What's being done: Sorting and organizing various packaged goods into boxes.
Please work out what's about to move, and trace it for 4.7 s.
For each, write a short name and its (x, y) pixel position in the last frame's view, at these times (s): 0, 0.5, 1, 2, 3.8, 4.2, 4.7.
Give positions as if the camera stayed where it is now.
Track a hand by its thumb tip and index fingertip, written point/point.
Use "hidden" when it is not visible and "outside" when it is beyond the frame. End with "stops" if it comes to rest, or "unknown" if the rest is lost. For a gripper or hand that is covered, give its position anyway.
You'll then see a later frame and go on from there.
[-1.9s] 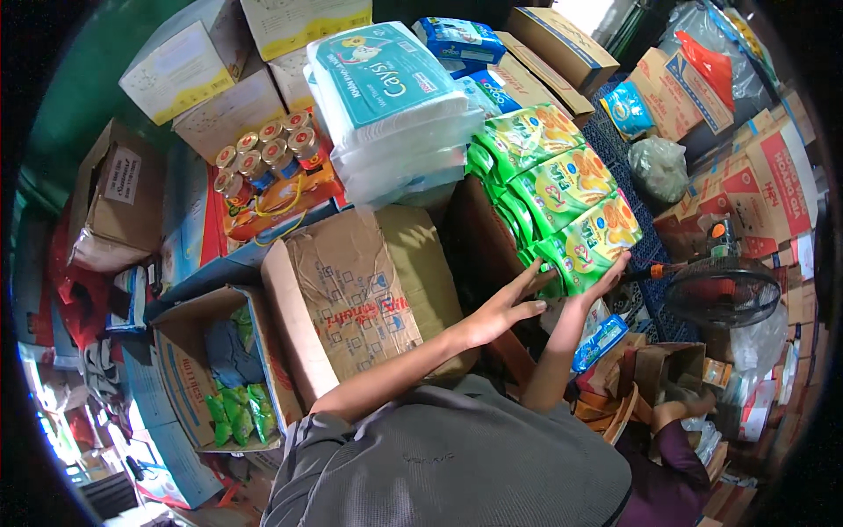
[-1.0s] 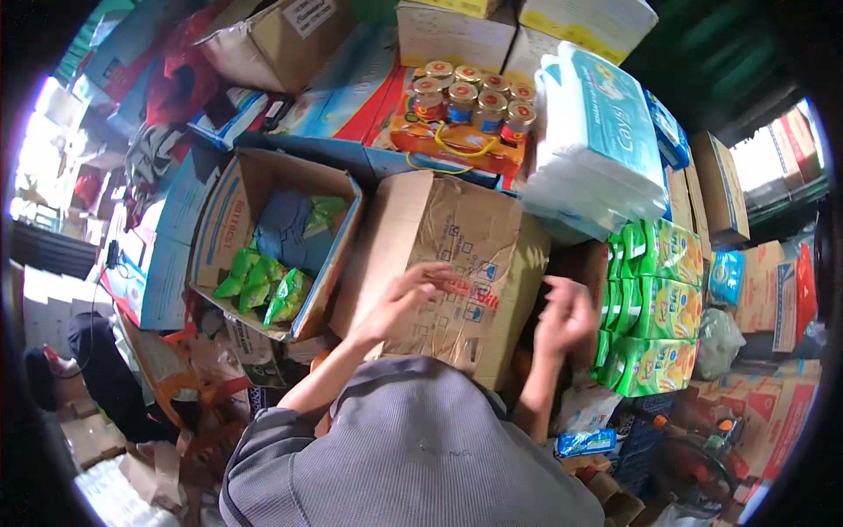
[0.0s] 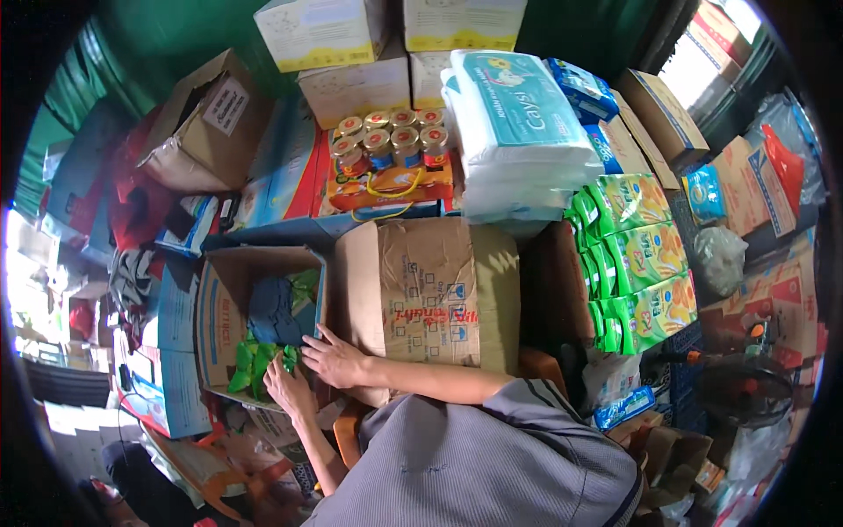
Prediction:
green snack bag: (287, 360) (288, 352) (280, 357) (415, 308) (652, 188) (641, 186) (642, 190)
left hand: (293, 370)/(278, 353) (283, 358)/(282, 354) (266, 358)/(263, 345) (382, 291)/(372, 278) (591, 325)/(606, 252) (576, 336)/(589, 271) (437, 315)/(431, 277)
right hand: (321, 376)/(305, 356) (321, 374)/(296, 351) (312, 369)/(291, 340) (423, 347)/(444, 283) (632, 201)/(685, 208) (618, 193)/(677, 201) (626, 206)/(662, 195)

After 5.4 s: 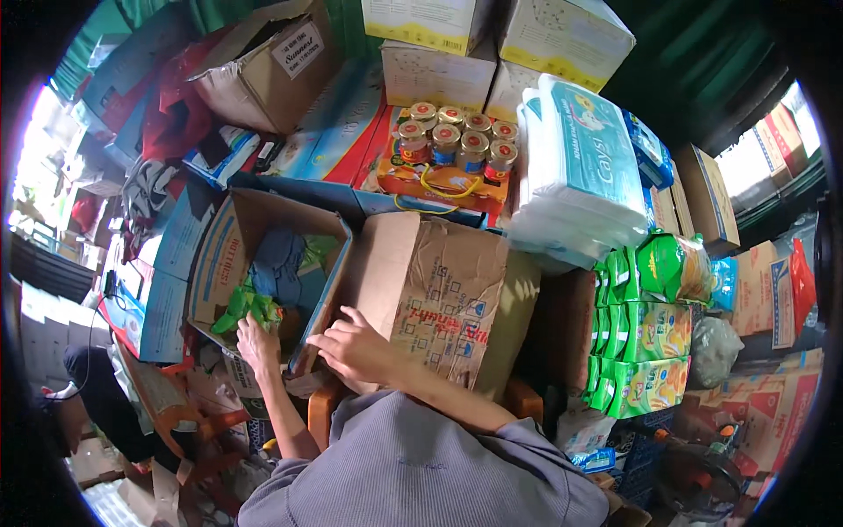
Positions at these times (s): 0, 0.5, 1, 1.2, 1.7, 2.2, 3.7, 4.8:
green snack bag: (261, 311) (271, 311) (285, 275) (302, 306) (434, 274) (688, 357) (665, 339) (669, 338)
green snack bag: (234, 308) (234, 308) (234, 308) (234, 308) (234, 308) (234, 308) (234, 308) (266, 306)
left hand: (269, 326)/(249, 314) (266, 314)/(260, 305) (237, 299)/(232, 294) (251, 317)/(238, 314) (319, 303)/(287, 284) (502, 381)/(524, 363) (556, 381)/(584, 345) (266, 310)/(255, 292)
right hand: (324, 355)/(310, 338) (344, 337)/(335, 321) (347, 317)/(347, 261) (358, 330)/(356, 261) (468, 348)/(507, 282) (656, 373)/(668, 393) (642, 345)/(685, 344) (353, 361)/(343, 339)

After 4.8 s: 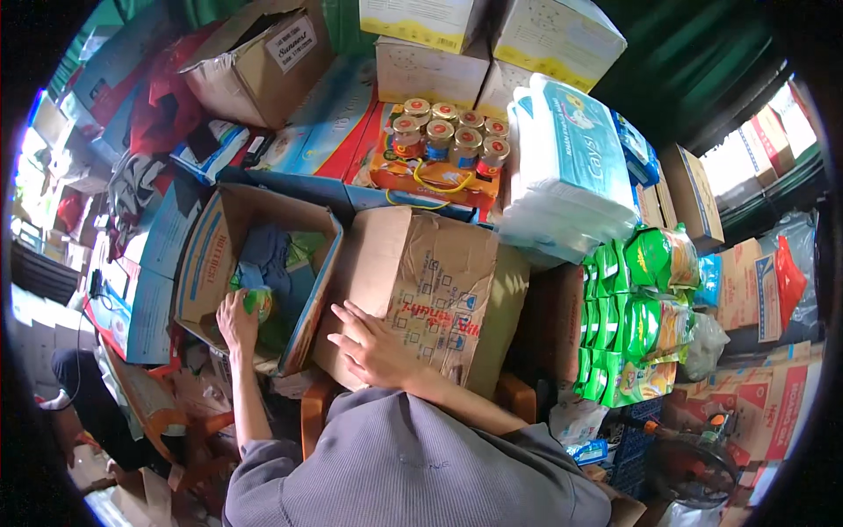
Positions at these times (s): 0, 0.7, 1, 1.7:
green snack bag: (254, 304) (358, 326) (461, 357) (681, 413)
left hand: (255, 308)/(243, 289) (349, 352)/(298, 294) (421, 410)/(401, 329) (572, 392)/(610, 385)
right hand: (345, 358)/(335, 335) (381, 336)/(375, 282) (443, 365)/(442, 329) (679, 440)/(690, 436)

